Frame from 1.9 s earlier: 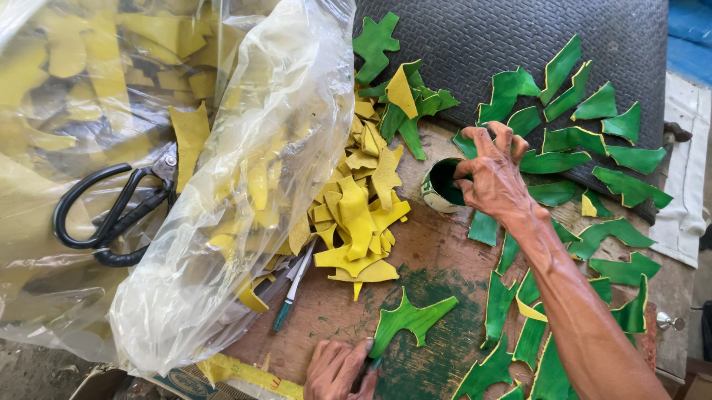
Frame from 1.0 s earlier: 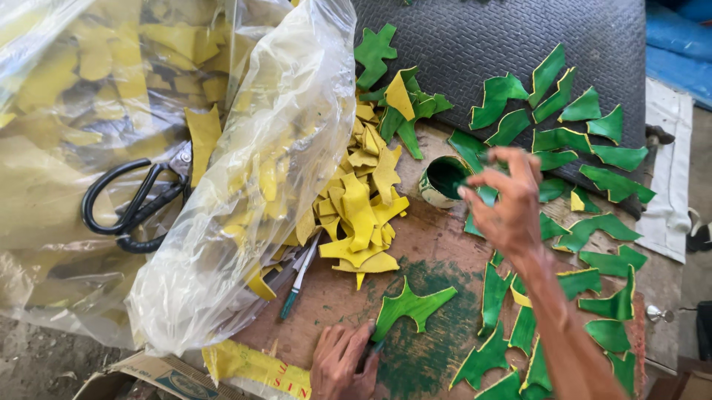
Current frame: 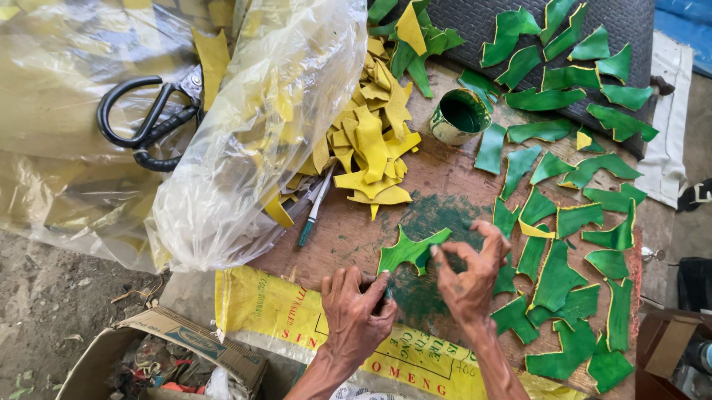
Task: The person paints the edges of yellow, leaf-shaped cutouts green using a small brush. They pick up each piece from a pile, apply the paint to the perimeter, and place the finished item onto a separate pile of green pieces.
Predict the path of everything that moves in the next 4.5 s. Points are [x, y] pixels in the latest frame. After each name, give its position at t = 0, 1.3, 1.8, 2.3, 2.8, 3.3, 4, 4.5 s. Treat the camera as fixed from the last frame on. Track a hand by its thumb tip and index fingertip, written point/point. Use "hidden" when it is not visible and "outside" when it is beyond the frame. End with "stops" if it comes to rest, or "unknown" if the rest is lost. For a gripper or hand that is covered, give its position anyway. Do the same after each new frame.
branched green cutout with an arched notch: [409, 250] [398, 252] [392, 254] [405, 242] stops
small green paint dauber: [435, 248] [402, 256] [400, 238] [412, 245] [399, 255] [394, 248] [404, 252] [392, 265]
left hand: [389, 298]/[388, 272] [387, 297]/[386, 273] [387, 298]/[386, 273] [380, 285]/[380, 258] [378, 280]/[378, 254] [379, 282]/[377, 256] [381, 233]/[389, 206] [386, 232]/[394, 205]
right hand: [428, 254]/[440, 255] [403, 257]/[412, 255] [400, 242]/[410, 240] [409, 250]/[418, 241] [396, 255]/[406, 252] [390, 249]/[399, 245] [402, 258]/[410, 249] [391, 270]/[396, 263]

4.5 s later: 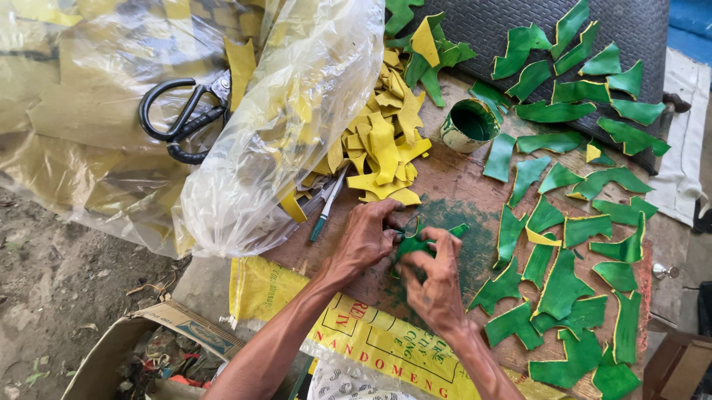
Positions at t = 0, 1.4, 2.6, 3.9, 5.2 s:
branched green cutout with an arched notch: [414, 244] [417, 243] [403, 253] [398, 249] [392, 262]
small green paint dauber: [399, 263] [438, 253] [415, 254] [409, 246] [397, 246]
left hand: [394, 232]/[402, 206] [389, 283]/[387, 254] [387, 299]/[383, 272] [376, 291]/[366, 253] [380, 296]/[366, 250]
right hand: [398, 268]/[403, 261] [435, 262]/[441, 253] [414, 257]/[426, 258] [402, 255]/[410, 253] [393, 254]/[402, 252]

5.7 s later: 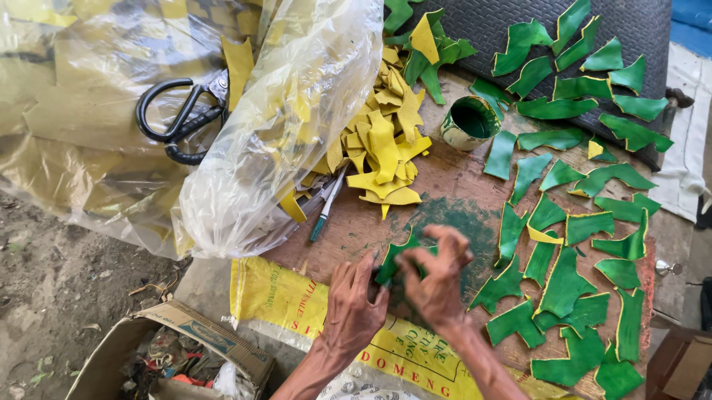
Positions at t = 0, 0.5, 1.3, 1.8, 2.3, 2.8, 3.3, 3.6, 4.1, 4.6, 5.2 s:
branched green cutout with an arched notch: [402, 252] [413, 255] [410, 250] [409, 249] [410, 252] [403, 251] [414, 249] [481, 163] outside [565, 3] [565, 3]
small green paint dauber: [400, 257] [428, 230] [433, 255] [423, 268] [454, 238] [418, 245] [481, 224] [527, 244] [510, 257] [506, 275] [506, 277]
left hand: [383, 287]/[372, 247] [383, 288]/[375, 251] [383, 286]/[378, 256] [384, 285]/[379, 255] [384, 286]/[379, 257] [385, 284]/[380, 258] [383, 281]/[378, 250] [432, 199]/[442, 157] [566, 4]/outside [504, 26]/outside [445, 67]/[452, 62]
right hand: [397, 261]/[405, 257] [419, 237]/[428, 229] [428, 260]/[436, 254] [424, 271]/[434, 268] [445, 239]/[457, 243] [413, 252]/[422, 247] [479, 228]/[493, 224] [526, 250]/[539, 246] [509, 260]/[524, 258] [505, 281]/[519, 277] [505, 281]/[519, 279]

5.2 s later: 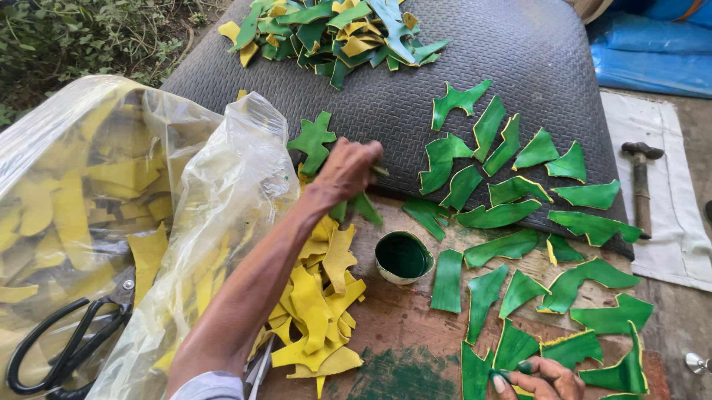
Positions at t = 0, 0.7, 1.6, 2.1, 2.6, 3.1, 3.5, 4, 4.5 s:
small green paint dauber: [498, 373] [504, 374] [421, 195] [393, 244] [398, 282] [413, 323] [429, 332] [411, 393] [398, 390]
small pointed green cutout: hidden hidden hidden hidden hidden [345, 242] outside [398, 392] [387, 387]
large green cutout with a long tapered arm: [364, 207] [322, 342] stops
bunch of green and yellow cutouts: [317, 161] [317, 161] [358, 151] [327, 243] [252, 347] stops
left hand: [368, 163]/[372, 157] [337, 255]/[330, 227] [354, 162]/[353, 149] [351, 258]/[343, 228] [302, 279]/[293, 241] [337, 233]/[349, 236] [367, 380]/[381, 371] outside outside/[355, 387]
right hand: [499, 377]/[513, 374] [511, 379]/[520, 372] [419, 198]/[426, 192] [395, 249]/[397, 243] [400, 285]/[403, 279] [413, 331]/[417, 321] [430, 338]/[436, 333] [413, 399]/[419, 389] [399, 399]/[404, 389]

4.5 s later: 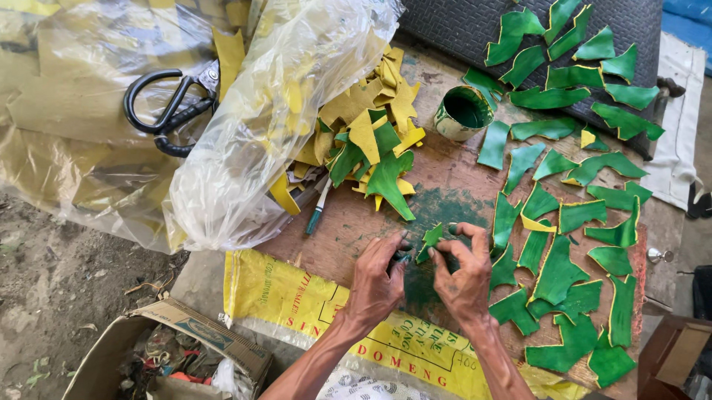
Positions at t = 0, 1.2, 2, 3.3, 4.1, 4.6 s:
small green paint dauber: [432, 248] [448, 247] [439, 239] [437, 254] [421, 245] [425, 244]
small pointed green cutout: [431, 237] [435, 244] [432, 252] [436, 240] [439, 234] [439, 234]
left hand: [401, 263]/[404, 232] [415, 271]/[414, 243] [416, 271]/[415, 253] [407, 260]/[408, 241] [399, 254]/[398, 229] [414, 265]/[409, 227]
right hand: [430, 255]/[437, 247] [445, 252]/[455, 248] [435, 242]/[444, 238] [436, 259]/[443, 251] [423, 250]/[432, 246] [425, 250]/[436, 246]

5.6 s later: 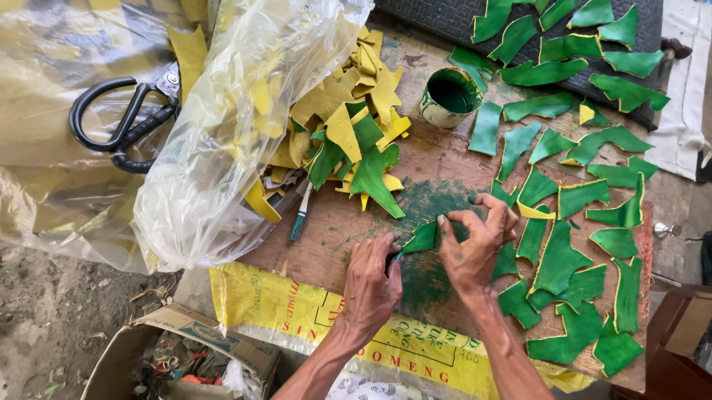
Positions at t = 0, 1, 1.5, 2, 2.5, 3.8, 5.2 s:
small green paint dauber: [443, 217] [491, 230] [487, 233] [483, 234] [482, 247] [405, 249] [405, 257]
small pointed green cutout: [422, 238] [487, 6] [478, 15] outside stops
broad light-green cutout: hidden hidden hidden hidden [360, 142] [419, 230] [425, 238]
left hand: [395, 262]/[394, 238] [458, 4]/outside [443, 26]/[438, 20] [410, 71]/[418, 68] [363, 123]/[372, 126] [388, 272]/[389, 248] [391, 271]/[392, 244]
right hand: [433, 226]/[444, 225] [492, 235]/[507, 229] [487, 239]/[501, 232] [481, 239]/[496, 232] [482, 253]/[495, 243] [404, 254]/[411, 246] [409, 259]/[417, 257]

